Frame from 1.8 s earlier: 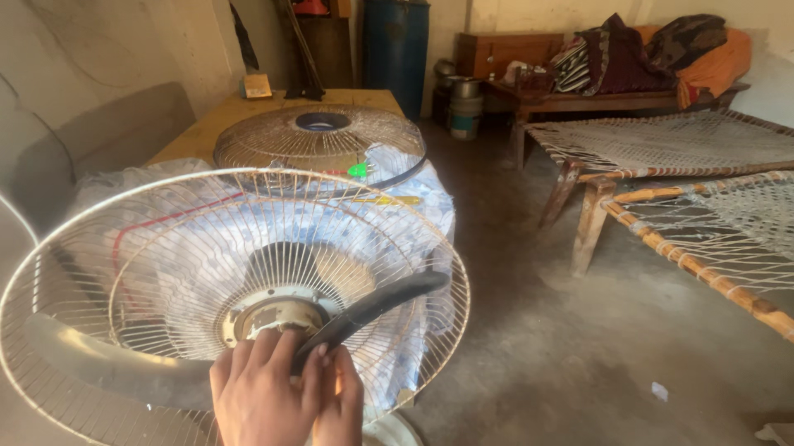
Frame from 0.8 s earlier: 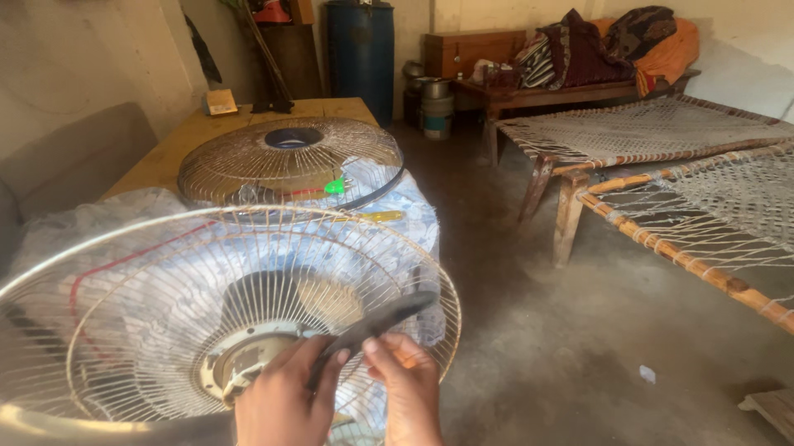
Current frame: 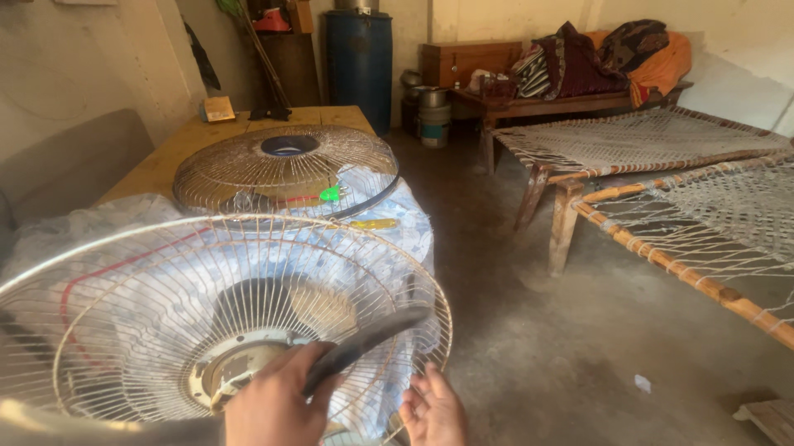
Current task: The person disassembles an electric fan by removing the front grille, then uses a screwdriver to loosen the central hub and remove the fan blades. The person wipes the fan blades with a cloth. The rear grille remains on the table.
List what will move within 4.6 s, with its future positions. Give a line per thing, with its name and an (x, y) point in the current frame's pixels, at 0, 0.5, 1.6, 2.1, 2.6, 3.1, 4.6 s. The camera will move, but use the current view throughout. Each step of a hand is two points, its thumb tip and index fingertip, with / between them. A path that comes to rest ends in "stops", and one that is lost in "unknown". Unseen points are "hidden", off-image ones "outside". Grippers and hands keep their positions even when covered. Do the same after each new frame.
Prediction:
black fan blade assembly: (217, 431) (230, 433) (235, 431) (230, 429) (222, 435) (206, 430) hidden
left hand: (343, 375)/(331, 345) (360, 367)/(343, 348) (354, 372)/(344, 364) (352, 376)/(342, 372) (343, 361)/(337, 354) (317, 346)/(323, 326) (204, 223)/(209, 226)
right hand: (431, 367)/(423, 371) (395, 381)/(404, 366) (395, 374)/(399, 368) (391, 377)/(394, 375) (368, 367)/(376, 347) (358, 319)/(353, 304) (214, 220)/(208, 165)

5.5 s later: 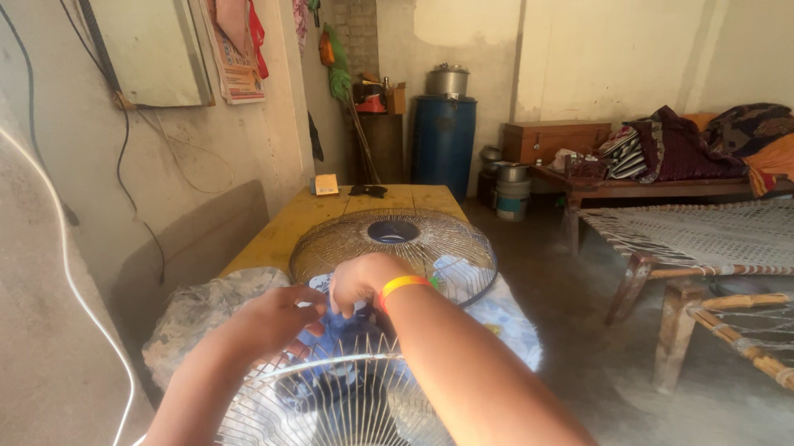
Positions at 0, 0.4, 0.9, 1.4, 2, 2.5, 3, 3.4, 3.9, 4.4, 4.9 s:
blue and white cloth: (335, 334) (320, 304) (310, 283) (260, 278) (274, 282) (241, 283) (303, 222) (254, 279) (247, 269) (264, 254) (286, 250)
left hand: (317, 313)/(324, 305) (307, 298)/(295, 279) (290, 271)/(255, 264) (208, 242)/(244, 255) (204, 255)/(241, 252) (172, 242)/(196, 247) (144, 241)/(148, 239) (184, 225)/(242, 234) (153, 225)/(198, 230) (200, 221)/(257, 217) (143, 233)/(210, 207)
right hand: (349, 317)/(336, 309) (309, 251)/(324, 259) (351, 179)/(338, 204) (285, 229)/(297, 251) (301, 213)/(269, 229) (258, 217)/(265, 180) (327, 169)/(348, 178) (245, 216)/(240, 219) (242, 208)/(225, 215) (249, 202)/(259, 205) (301, 201)/(289, 193)

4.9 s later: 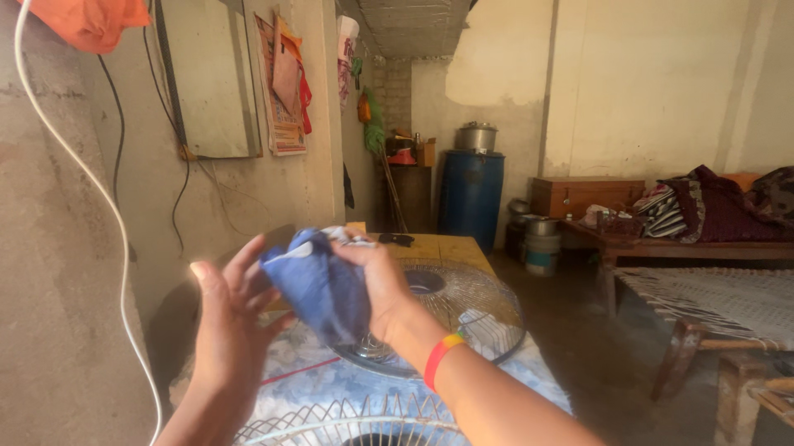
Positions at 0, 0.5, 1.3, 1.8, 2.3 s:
blue and white cloth: (320, 285) (333, 284) (341, 289) stops
left hand: (203, 263)/(258, 242) (286, 289)/(290, 248) (319, 315)/(306, 262) (322, 307)/(306, 263) (329, 317)/(306, 249)
right hand: (338, 240)/(328, 233) (345, 235)/(325, 242) (346, 236)/(317, 256) (340, 241)/(316, 258) (347, 246)/(319, 269)

